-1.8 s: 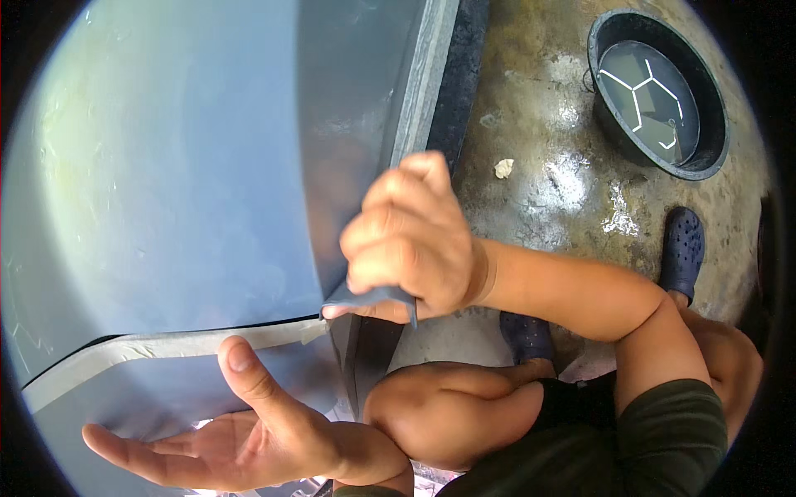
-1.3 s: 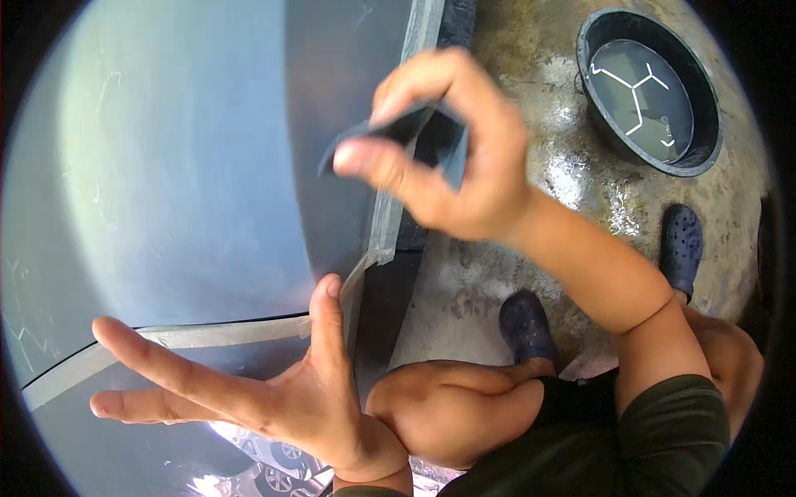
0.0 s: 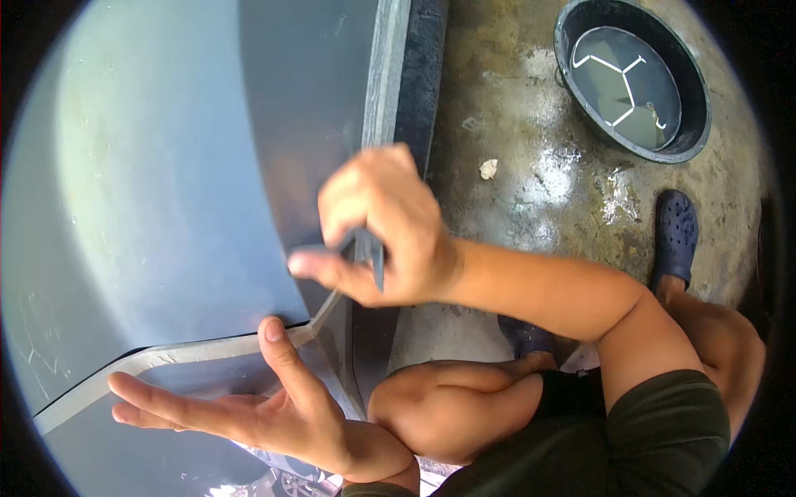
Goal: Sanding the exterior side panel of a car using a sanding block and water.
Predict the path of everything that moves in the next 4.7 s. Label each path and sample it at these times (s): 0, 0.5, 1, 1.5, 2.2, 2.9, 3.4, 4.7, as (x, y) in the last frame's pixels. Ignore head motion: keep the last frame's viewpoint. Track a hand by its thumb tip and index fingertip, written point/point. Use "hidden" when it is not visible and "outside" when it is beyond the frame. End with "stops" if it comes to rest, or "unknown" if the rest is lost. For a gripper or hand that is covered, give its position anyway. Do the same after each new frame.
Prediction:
folded dark gray sandpaper: (359, 248) (349, 228) (339, 212) (382, 216) (346, 280) (351, 285) (359, 277) (351, 268)
right hand: (297, 270)/(337, 238) (285, 247)/(329, 221) (284, 254)/(331, 200) (335, 229)/(375, 185) (295, 303)/(337, 264) (305, 275)/(340, 259) (306, 268)/(342, 256) (302, 253)/(332, 221)

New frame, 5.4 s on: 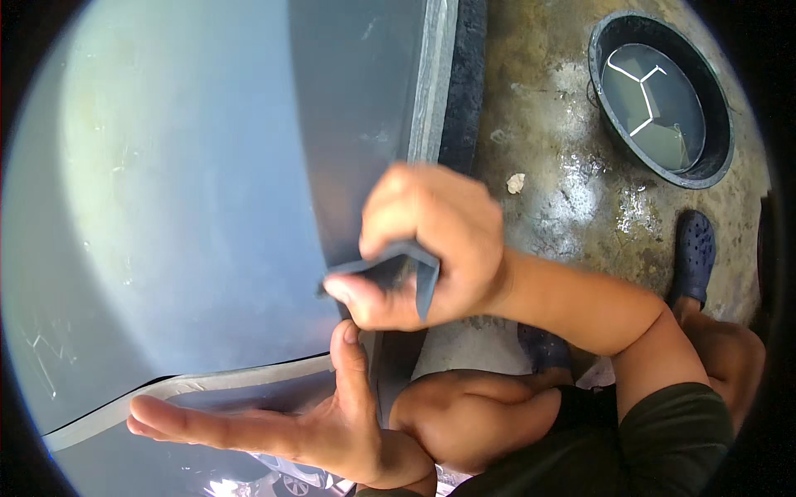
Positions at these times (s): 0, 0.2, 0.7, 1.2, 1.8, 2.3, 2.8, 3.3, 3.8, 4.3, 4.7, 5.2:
folded dark gray sandpaper: (396, 265) (400, 256) (391, 240) (395, 307) (389, 307) (383, 256) (405, 299) (641, 66) (602, 55) (464, 49) (637, 96) (329, 5)
left hand: (342, 316)/(130, 391) (339, 312)/(129, 389) (330, 311)/(125, 396) (304, 327)/(135, 409) (289, 329)/(133, 404) (292, 336)/(130, 417) (309, 322)/(132, 411) (331, 225)/(50, 186) (275, 257)/(60, 244) (407, 359)/(350, 273) (392, 370)/(351, 269) (257, 254)/(166, 85)
right hand: (331, 255)/(373, 230) (331, 267)/(375, 242) (328, 264)/(381, 238) (334, 302)/(374, 275) (333, 299)/(374, 274) (331, 282)/(370, 251) (352, 304)/(392, 268) (644, 74)/(644, 53) (646, 84)/(637, 66) (491, 36)/(434, 12) (634, 85)/(622, 72) (384, 7)/outside

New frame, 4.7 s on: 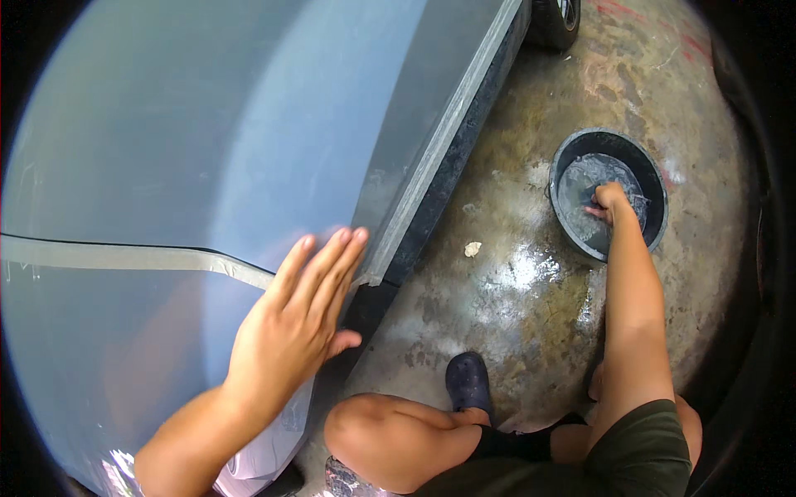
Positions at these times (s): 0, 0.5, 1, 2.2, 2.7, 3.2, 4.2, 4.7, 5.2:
folded dark gray sandpaper: (595, 199) (409, 95) (476, 155) (454, 137) (443, 110) (428, 97) (445, 57) (435, 72) (406, 156)
left hand: (350, 338)/(352, 246) (310, 205)/(329, 91) (315, 297)/(342, 242) (392, 103)/(421, 33) (373, 282)/(368, 191) (478, 331)/(471, 327) (488, 352)/(483, 333) stops
right hand: (593, 189)/(588, 178) (433, 109)/(414, 86) (461, 148)/(467, 143) (438, 119)/(445, 123) (426, 93)/(440, 100) (396, 75)/(420, 83) (422, 46)/(442, 54) (401, 63)/(432, 61) (377, 153)/(406, 144)

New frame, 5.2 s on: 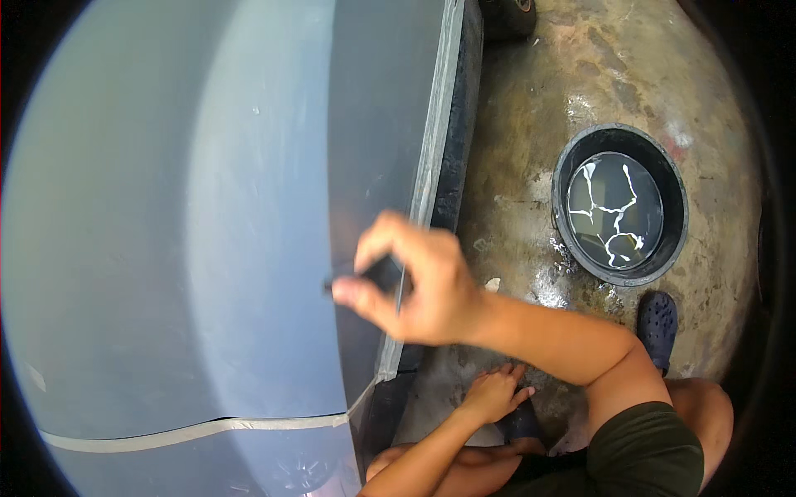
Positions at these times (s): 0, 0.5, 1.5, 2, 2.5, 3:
folded dark gray sandpaper: (376, 275) (379, 244) (381, 198) (384, 205) (444, 194) hidden
left hand: (529, 388)/(522, 366) (526, 390)/(526, 370) (524, 391)/(528, 373) (532, 389)/(528, 371) (531, 389)/(523, 364) (573, 369)/(569, 335)
right hand: (343, 281)/(372, 260) (332, 232)/(370, 219) (336, 201)/(369, 194) (337, 206)/(370, 197) (418, 178)/(440, 174) (602, 155)/(596, 145)

